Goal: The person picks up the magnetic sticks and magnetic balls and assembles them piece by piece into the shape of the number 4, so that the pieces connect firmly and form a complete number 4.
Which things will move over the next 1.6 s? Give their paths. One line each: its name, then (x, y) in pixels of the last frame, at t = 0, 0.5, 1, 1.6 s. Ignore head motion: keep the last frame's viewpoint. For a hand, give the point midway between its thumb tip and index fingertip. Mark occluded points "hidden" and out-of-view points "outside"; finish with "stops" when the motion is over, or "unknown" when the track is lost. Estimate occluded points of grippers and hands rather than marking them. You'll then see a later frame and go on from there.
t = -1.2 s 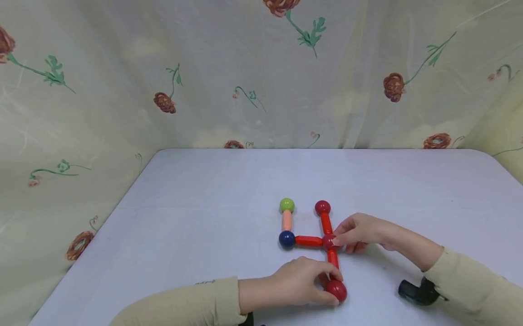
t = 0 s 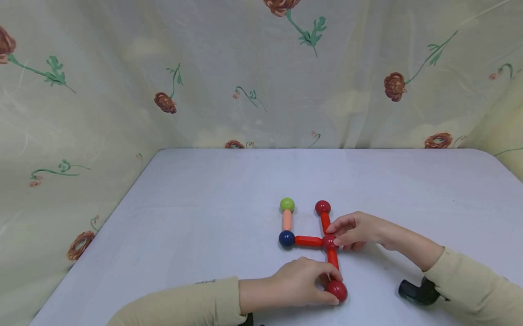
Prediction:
left hand: (340, 284) (304, 246) (296, 222) (300, 226)
right hand: (330, 232) (350, 203) (331, 214) (322, 223)

